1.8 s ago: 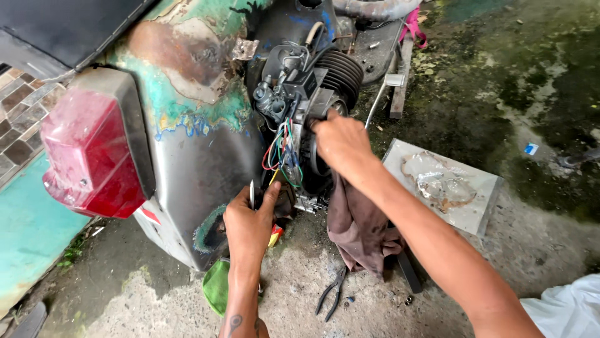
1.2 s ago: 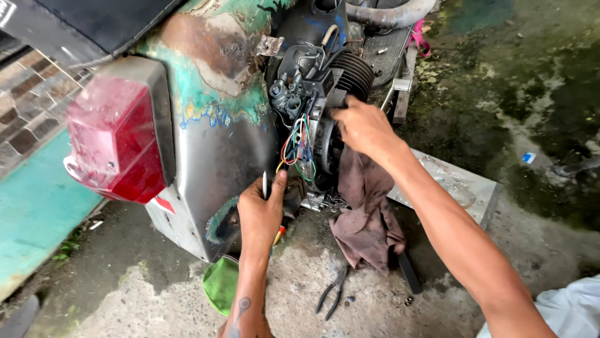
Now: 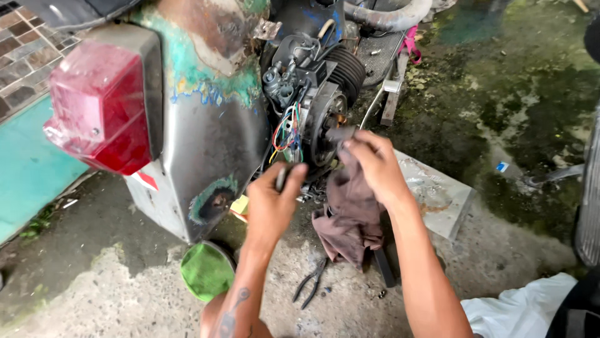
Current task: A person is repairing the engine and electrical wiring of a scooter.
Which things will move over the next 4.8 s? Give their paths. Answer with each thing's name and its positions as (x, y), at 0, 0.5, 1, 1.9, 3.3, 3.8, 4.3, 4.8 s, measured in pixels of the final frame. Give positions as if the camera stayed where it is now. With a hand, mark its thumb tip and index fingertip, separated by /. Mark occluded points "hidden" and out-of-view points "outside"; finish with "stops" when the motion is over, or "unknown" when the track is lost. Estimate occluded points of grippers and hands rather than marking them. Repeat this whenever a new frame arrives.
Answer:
dirty mauve-brown rag: (350, 208) (331, 215) (335, 230) (342, 215) (340, 206) (342, 214) (340, 210) (341, 216)
screwdriver with blue and black handle: (278, 189) (289, 191) (287, 197) (278, 189) (273, 193) (277, 191) (267, 194) (276, 197)
left hand: (304, 168)/(304, 173) (303, 171)/(309, 179) (314, 176)/(316, 177) (300, 174)/(296, 162) (293, 175)/(288, 162) (296, 177)/(293, 171) (284, 178)/(285, 178) (295, 182)/(294, 186)
right hand: (343, 142)/(337, 145) (329, 170)/(326, 165) (301, 204)/(296, 172) (316, 120)/(319, 114) (315, 133)/(326, 120) (312, 138)/(324, 134) (313, 134)/(317, 128) (310, 133)/(314, 131)

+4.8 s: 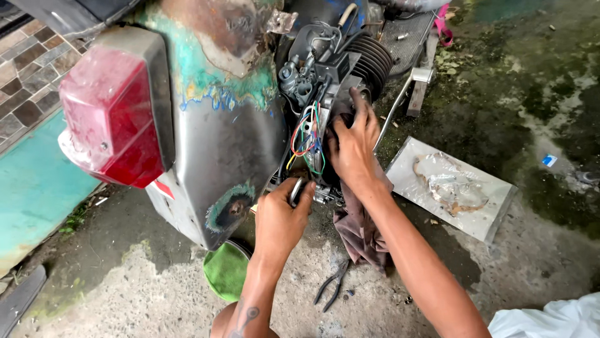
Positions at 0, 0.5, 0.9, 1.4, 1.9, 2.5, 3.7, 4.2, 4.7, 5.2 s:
dirty mauve-brown rag: (362, 221) (361, 224) (362, 212) (360, 217) (364, 222) (364, 227) (363, 223) (338, 217) (324, 232) (336, 237)
screwdriver with blue and black handle: (292, 203) (297, 205) (284, 205) (289, 204) (294, 208) (302, 200) (311, 206) (312, 215) (345, 230) (348, 180)
left hand: (311, 187)/(310, 191) (315, 191)/(313, 198) (303, 189)/(302, 195) (307, 188)/(308, 196) (314, 193)/(314, 197) (318, 185)/(318, 193) (333, 199)/(330, 212) (309, 168)/(313, 194) (266, 171)/(278, 190) (304, 165)/(292, 169)
right hand: (327, 131)/(332, 128) (336, 136)/(336, 138) (343, 108)/(344, 107) (337, 125)/(339, 123) (338, 145)/(336, 142) (334, 150)/(329, 143) (371, 178)/(363, 170) (320, 264)/(324, 231) (349, 257)/(337, 242) (352, 196)/(352, 169)

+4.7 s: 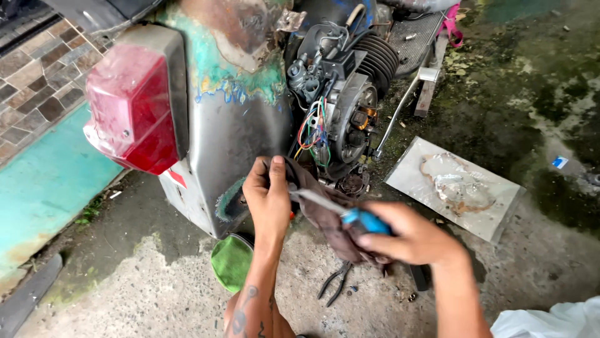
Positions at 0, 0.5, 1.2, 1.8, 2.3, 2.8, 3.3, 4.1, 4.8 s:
dirty mauve-brown rag: (330, 218) (342, 224) (335, 219) (335, 221) (336, 213) (345, 213) (341, 217) (334, 220) (332, 219)
screwdriver with blue and black handle: (351, 215) (355, 170) (344, 161) (336, 163) (347, 155) (351, 151) (350, 159) (344, 157) (343, 161)
left hand: (276, 158)/(287, 177) (312, 155)/(300, 159) (303, 157)/(296, 163) (304, 156)/(296, 162) (306, 158)/(297, 164) (305, 157)/(299, 166) (305, 157)/(299, 166) (308, 160)/(299, 169) (311, 159)/(300, 168)
right hand: (354, 240)/(343, 227) (358, 185)/(358, 159) (348, 169)/(345, 152) (336, 174)/(341, 154) (352, 181)/(346, 153) (351, 158)/(347, 153) (350, 170)/(348, 155) (339, 168)/(342, 148) (340, 172)/(344, 148)

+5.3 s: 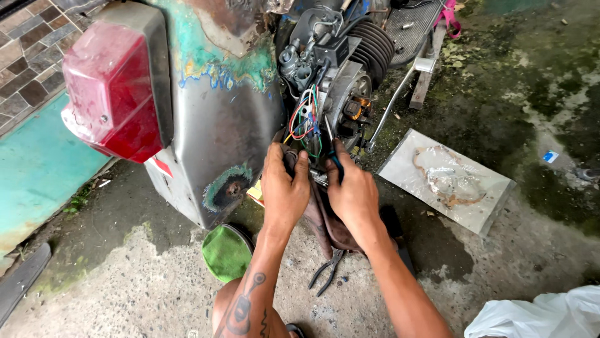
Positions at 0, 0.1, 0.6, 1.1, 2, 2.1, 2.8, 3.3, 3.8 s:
dirty mauve-brown rag: (326, 216) (331, 215) (336, 214) (359, 212) (365, 221) (362, 221) (375, 192) (354, 180) (354, 178)
screwdriver with blue and black handle: (335, 158) (335, 154) (333, 157) (365, 153) (336, 185) (335, 187) (296, 172) (304, 166) (293, 156)
left hand: (302, 154)/(292, 162) (303, 154)/(293, 161) (300, 153)/(291, 163) (328, 167)/(313, 169) (321, 154)/(346, 175) (319, 158)/(344, 183) (289, 145)/(309, 168) (305, 146)/(324, 162) (297, 141)/(317, 151)
right hand: (331, 166)/(334, 142) (333, 161)/(335, 139) (334, 158)/(331, 144) (360, 168)/(357, 147) (344, 217)/(342, 194) (337, 208)/(332, 195) (394, 159)/(387, 127) (341, 120)/(366, 64) (343, 119)/(365, 63)

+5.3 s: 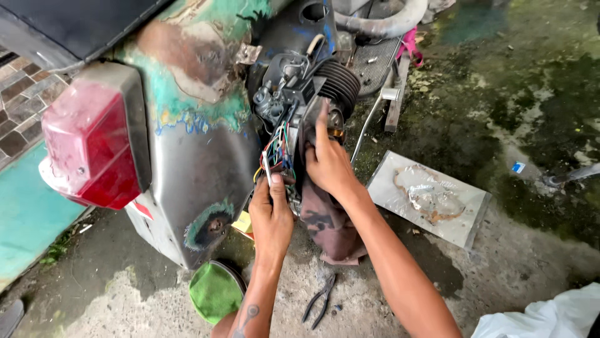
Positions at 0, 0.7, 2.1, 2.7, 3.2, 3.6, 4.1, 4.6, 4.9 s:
dirty mauve-brown rag: (328, 211) (338, 211) (336, 233) (325, 227) (318, 214) (320, 217) (335, 227) (347, 256) (359, 263)
screwdriver with blue and black handle: (272, 190) (270, 192) (272, 196) (274, 197) (275, 197) (272, 196) (275, 215) (300, 235) (292, 234)
left hand: (272, 176)/(290, 185) (272, 179)/(291, 189) (275, 186)/(292, 195) (278, 189)/(294, 199) (281, 188)/(298, 201) (276, 190)/(295, 198) (292, 198)/(298, 195) (328, 227)/(333, 219) (321, 230)/(322, 226)
right hand: (310, 151)/(324, 101) (304, 181)/(325, 138) (307, 199)/(312, 152) (306, 169)/(315, 132) (312, 175)/(315, 153) (306, 170)/(307, 156) (336, 208)/(335, 168) (346, 237)/(313, 204) (340, 240)/(325, 221)

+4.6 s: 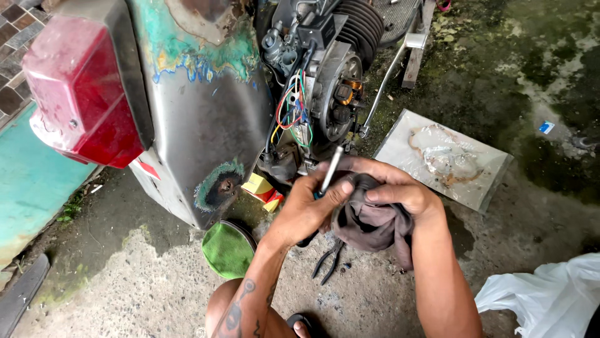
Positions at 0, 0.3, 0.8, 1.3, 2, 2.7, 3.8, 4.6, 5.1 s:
dirty mauve-brown rag: (371, 216) (382, 224) (361, 194) (343, 194) (342, 202) (340, 206) (338, 211) (343, 216) (345, 215)
screwdriver with blue and black handle: (320, 194) (310, 194) (306, 186) (274, 172) (281, 167) (280, 172) (277, 177) (273, 183) (273, 186)
left hand: (350, 186)/(354, 179) (341, 190)/(341, 186) (329, 182)/(326, 186) (285, 147)/(297, 160) (293, 144)/(301, 155) (297, 151)/(300, 142) (289, 155)/(296, 150) (288, 165)/(296, 165) (290, 169)/(300, 169)
right hand: (371, 197)/(335, 161) (364, 200)/(347, 180) (373, 135)/(362, 135) (337, 147)/(331, 137) (312, 142)/(311, 132) (316, 151)/(305, 153) (325, 166)/(310, 160) (330, 166)/(329, 177) (332, 167)/(329, 159)

